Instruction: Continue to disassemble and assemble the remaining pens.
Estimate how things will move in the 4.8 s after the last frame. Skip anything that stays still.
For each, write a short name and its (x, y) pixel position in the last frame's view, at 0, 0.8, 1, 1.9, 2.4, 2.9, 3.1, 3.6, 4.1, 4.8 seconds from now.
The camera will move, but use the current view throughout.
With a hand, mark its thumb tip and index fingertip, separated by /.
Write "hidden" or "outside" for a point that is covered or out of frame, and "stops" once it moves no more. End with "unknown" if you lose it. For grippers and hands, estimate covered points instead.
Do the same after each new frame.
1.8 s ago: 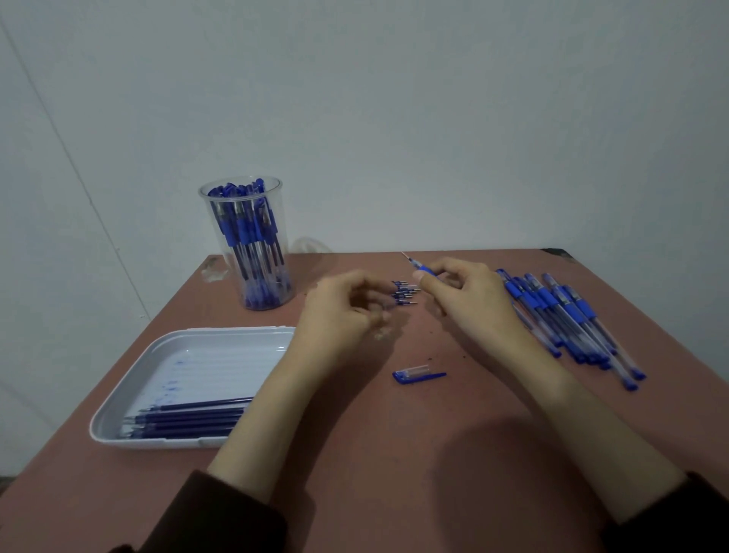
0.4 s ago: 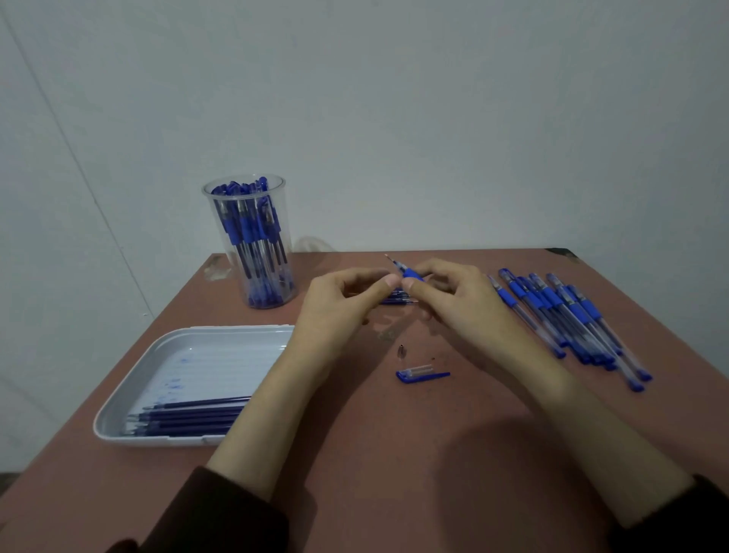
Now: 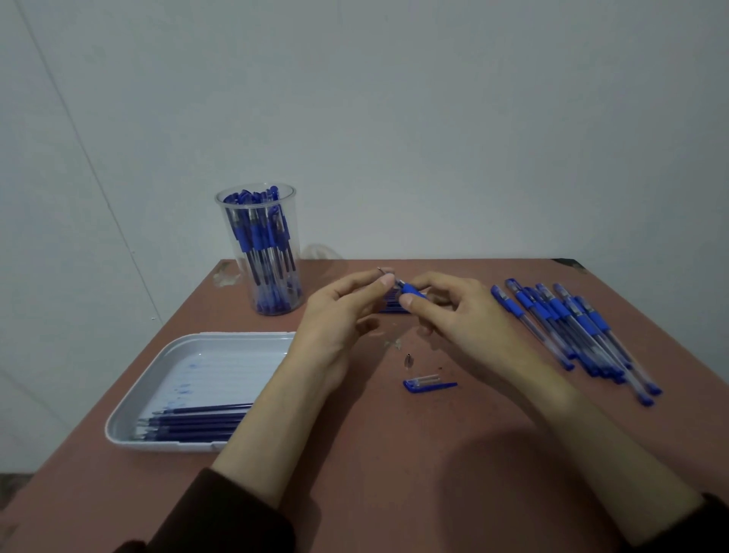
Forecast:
clear pen with blue grip: (421, 296) (428, 305) (438, 299) (431, 306) (432, 307) (414, 319) (396, 330) (391, 333) (430, 296) (442, 302)
blue ink refill: (390, 277) (351, 264) (328, 236) (387, 288) (376, 284) (370, 285) (370, 285) (370, 285) hidden hidden
blue ink refill: (226, 406) (226, 406) (226, 406) (226, 406) (226, 406) (226, 406) (226, 406) (217, 410) (345, 297) (355, 305)
left hand: (395, 279)/(398, 273) (344, 263)/(337, 241) (330, 226)/(329, 204) (364, 277)/(385, 284) (350, 279)/(378, 280) (350, 297)/(364, 295) (295, 355)/(299, 357) (241, 409)/(256, 401) (336, 300)/(363, 285) (346, 301)/(382, 281)
right hand: (400, 295)/(393, 297) (403, 306)/(400, 308) (414, 299)/(413, 304) (412, 305)/(414, 300) (415, 307)/(415, 307) (395, 321)/(394, 325) (378, 332)/(379, 337) (373, 338)/(371, 336) (413, 299)/(405, 294) (424, 302)/(416, 290)

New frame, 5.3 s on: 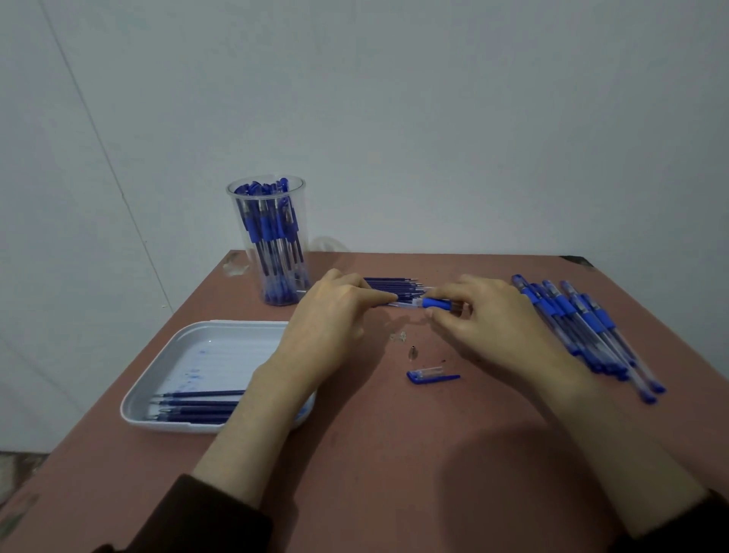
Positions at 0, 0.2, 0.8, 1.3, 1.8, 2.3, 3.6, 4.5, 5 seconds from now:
clear pen with blue grip: (448, 304) (449, 303) (447, 307) (437, 278) (466, 290) (466, 289) (443, 294) (426, 310) (428, 310)
silver cone pen tip: (412, 352) (412, 352) (412, 352) (412, 352) hidden hidden (406, 279) (399, 266) (394, 258)
blue ink refill: (362, 300) (363, 300) (364, 300) (399, 236) (462, 280) (463, 282) hidden hidden hidden
left hand: (362, 290)/(397, 274) (360, 291)/(394, 276) (359, 291)/(393, 273) (376, 266)/(402, 240) (406, 332)/(433, 327) (410, 348)/(436, 342) (402, 276)/(397, 253) (409, 253)/(432, 258) (412, 257)/(422, 260)
right hand: (427, 300)/(417, 291) (430, 300)/(422, 291) (425, 304)/(417, 297) (425, 278)/(415, 272) (454, 255)/(437, 248) (452, 256)/(437, 249) (418, 294)/(409, 282) (405, 281)/(398, 311) (398, 279)/(399, 283)

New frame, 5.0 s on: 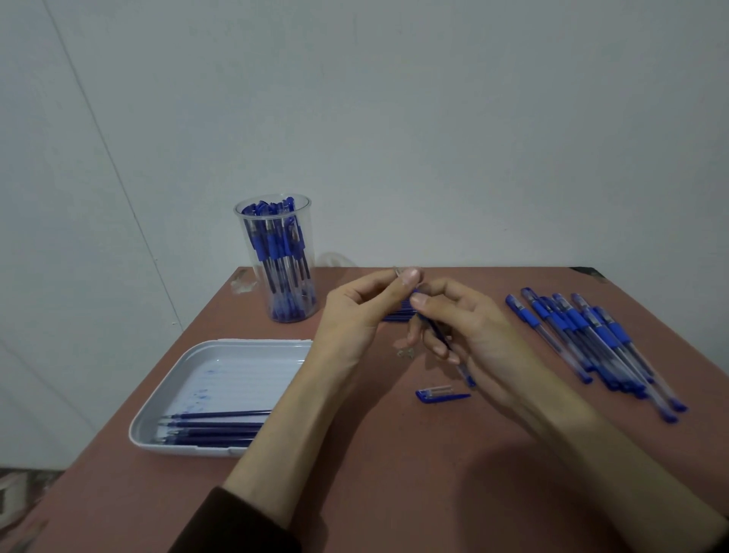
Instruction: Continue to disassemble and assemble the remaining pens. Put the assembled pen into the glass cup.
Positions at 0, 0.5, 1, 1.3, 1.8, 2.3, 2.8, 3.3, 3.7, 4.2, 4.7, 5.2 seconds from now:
clear pen with blue grip: (435, 328) (432, 325) (432, 321) (467, 308) (454, 304) (442, 314) (429, 323) (297, 118) (297, 216) hidden hidden hidden
clear pen cap with blue clip: (440, 395) (440, 395) (440, 395) (435, 398) (375, 310) (389, 312) (377, 315) (309, 58) (293, 174) hidden hidden hidden
silver cone pen tip: (400, 276) (397, 266) (397, 266) (440, 252) (407, 299) (398, 312) hidden hidden hidden hidden hidden hidden
left hand: (418, 275)/(428, 278) (397, 269)/(405, 274) (397, 270)/(405, 268) (466, 391)/(455, 374) (396, 317)/(389, 304) (407, 322)/(399, 310) (395, 323)/(391, 311) (284, 234)/(241, 180) (290, 241)/(238, 183) (288, 241)/(238, 184) (343, 266)/(343, 229) (437, 303)/(444, 291)
right hand: (404, 297)/(405, 301) (405, 304)/(407, 297) (414, 300)/(403, 307) (448, 283)/(444, 287) (436, 306)/(424, 296) (423, 313)/(411, 306) (406, 324)/(393, 320) (297, 109)/(300, 101) (290, 182)/(289, 181) (277, 185)/(291, 199) (363, 227)/(355, 228) (581, 309)/(590, 317)

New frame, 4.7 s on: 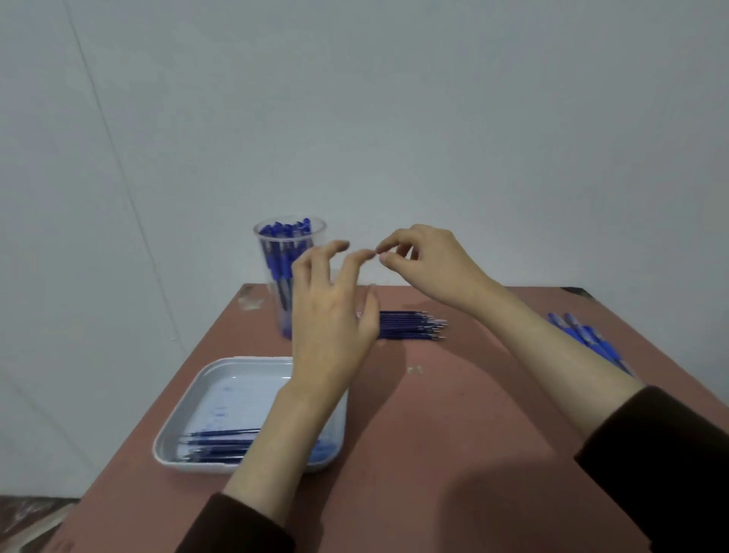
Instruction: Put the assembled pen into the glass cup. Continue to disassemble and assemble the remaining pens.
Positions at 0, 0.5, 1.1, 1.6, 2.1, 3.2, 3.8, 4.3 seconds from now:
clear pen with blue grip: hidden (605, 350) (563, 313) (471, 335) (480, 329) (449, 342) stops
clear pen cap with blue clip: hidden hidden (530, 287) (418, 323) (435, 365) (458, 417) stops
silver cone pen tip: hidden hidden hidden hidden (446, 311) (414, 294) stops
left hand: (363, 288)/(364, 253) (452, 324)/(457, 312) (434, 322)/(444, 304) (423, 322)/(427, 306) (433, 355)/(435, 350) (422, 303)/(434, 297) (412, 301)/(406, 281) (413, 299)/(407, 277)
right hand: (380, 250)/(372, 251) (579, 329)/(588, 337) (537, 291)/(555, 301) (427, 319)/(422, 318) (461, 329)/(458, 317) (432, 318)/(428, 333) (424, 315)/(414, 314) (423, 316)/(414, 317)

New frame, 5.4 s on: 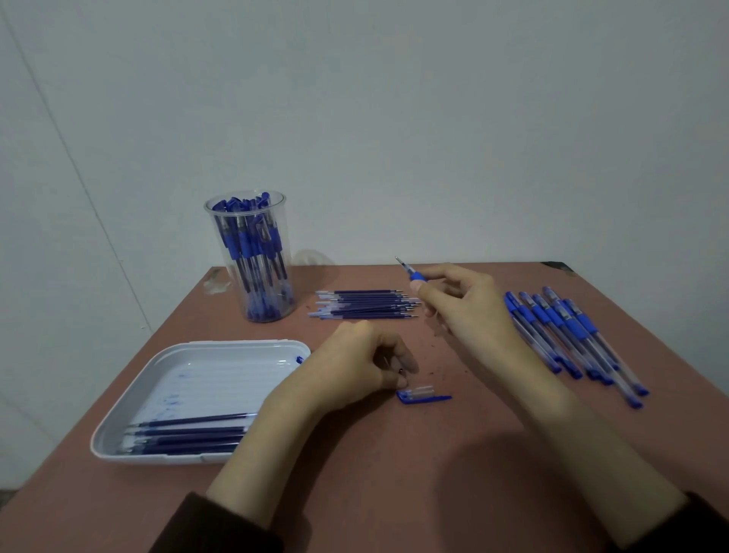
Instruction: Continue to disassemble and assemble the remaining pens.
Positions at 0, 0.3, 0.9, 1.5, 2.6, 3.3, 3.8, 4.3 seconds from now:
clear pen with blue grip: (428, 290) (422, 292) (408, 306) (430, 299) (431, 298) (380, 329) (368, 343) (393, 313)
blue ink refill: (403, 265) (398, 268) (367, 282) (313, 234) (375, 291) hidden hidden hidden
blue ink refill: (199, 420) (199, 420) (199, 420) (199, 420) (199, 420) (199, 420) (180, 448) (267, 323)
left hand: (406, 381)/(419, 366) (397, 309)/(399, 297) (354, 266)/(352, 263) (314, 224)/(305, 202) (368, 288)/(377, 285) (279, 349)/(286, 345) (229, 428)/(239, 419) (285, 320)/(303, 319)
right hand: (411, 279)/(407, 276) (405, 284)/(401, 283) (387, 305)/(384, 298) (411, 301)/(407, 297) (413, 294)/(412, 294) (365, 329)/(359, 330) (350, 345)/(345, 344) (377, 317)/(367, 312)

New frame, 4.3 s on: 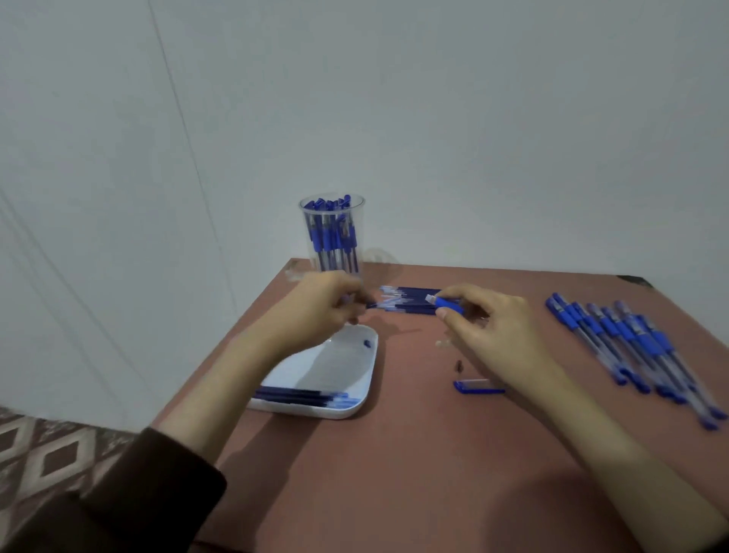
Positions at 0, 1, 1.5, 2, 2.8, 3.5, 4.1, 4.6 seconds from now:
clear pen with blue grip: (458, 308) (501, 305) (502, 306) (499, 310) (477, 303) (503, 303) (477, 303) (484, 308)
silver cone pen tip: (458, 366) (458, 366) (458, 366) (458, 366) (458, 366) hidden hidden (444, 296)
blue ink refill: (353, 302) (412, 293) (410, 294) (411, 297) (433, 278) (501, 291) hidden hidden
left hand: (360, 305)/(376, 305) (415, 295)/(448, 279) (416, 295)/(449, 280) (416, 298)/(448, 284) (438, 284)/(451, 269) (473, 360)/(478, 355) (432, 290)/(428, 260) (445, 296)/(437, 263)
right hand: (442, 310)/(433, 304) (482, 301)/(468, 293) (482, 301)/(469, 289) (479, 307)/(466, 296) (463, 303)/(453, 289) (492, 275)/(479, 265) (461, 299)/(454, 289) (459, 307)/(446, 292)

